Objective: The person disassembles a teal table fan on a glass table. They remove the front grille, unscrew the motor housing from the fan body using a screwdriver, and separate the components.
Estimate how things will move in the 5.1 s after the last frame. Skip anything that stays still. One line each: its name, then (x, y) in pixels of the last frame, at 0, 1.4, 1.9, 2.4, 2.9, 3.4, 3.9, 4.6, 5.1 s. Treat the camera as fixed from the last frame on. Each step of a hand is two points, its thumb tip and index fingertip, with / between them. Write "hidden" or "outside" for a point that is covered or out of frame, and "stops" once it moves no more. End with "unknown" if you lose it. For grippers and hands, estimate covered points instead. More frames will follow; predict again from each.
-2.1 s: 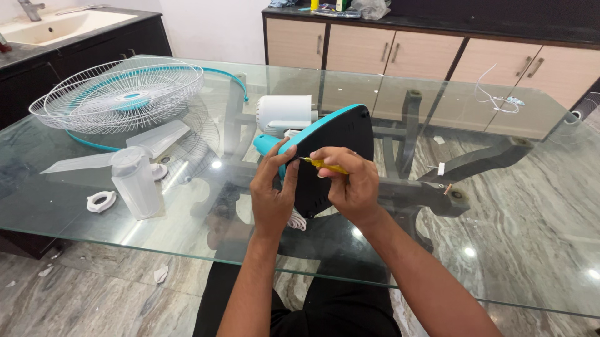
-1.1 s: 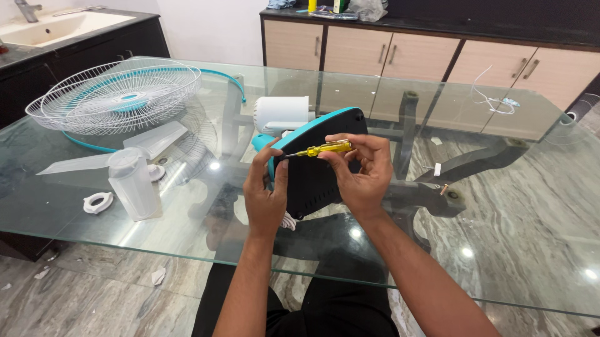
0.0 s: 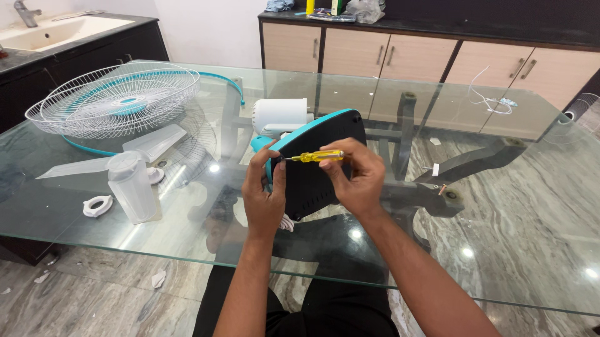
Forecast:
right hand: (319, 160)/(323, 147) (305, 169)/(313, 158) (306, 168)/(314, 156) (306, 168)/(314, 159) (306, 169)/(312, 158) (308, 168)/(324, 151) (307, 170)/(318, 152) (313, 167)/(322, 153) (339, 150)/(343, 130)

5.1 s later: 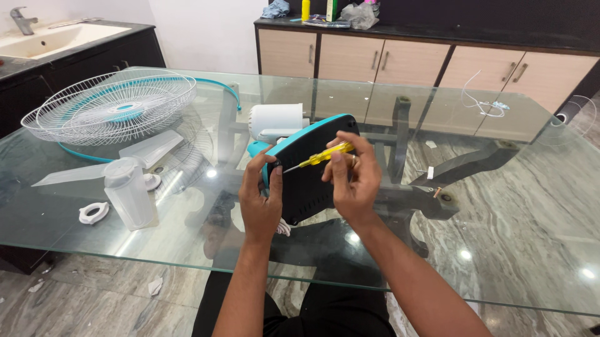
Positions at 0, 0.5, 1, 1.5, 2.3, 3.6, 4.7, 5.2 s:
yellow-handled screwdriver: (319, 157) (321, 154) (320, 154) (321, 150) (314, 160) (308, 167) stops
right hand: (334, 155)/(338, 135) (330, 148)/(340, 143) (325, 148)/(337, 141) (335, 140)/(338, 136) (319, 159)/(329, 149) (310, 170)/(318, 157) (306, 178)/(326, 160) (313, 168)/(321, 156)

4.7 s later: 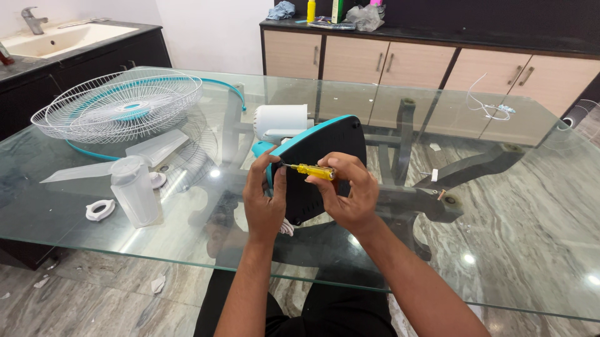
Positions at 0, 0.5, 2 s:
right hand: (309, 178)/(330, 161) (317, 169)/(325, 157) (328, 163)/(323, 153)

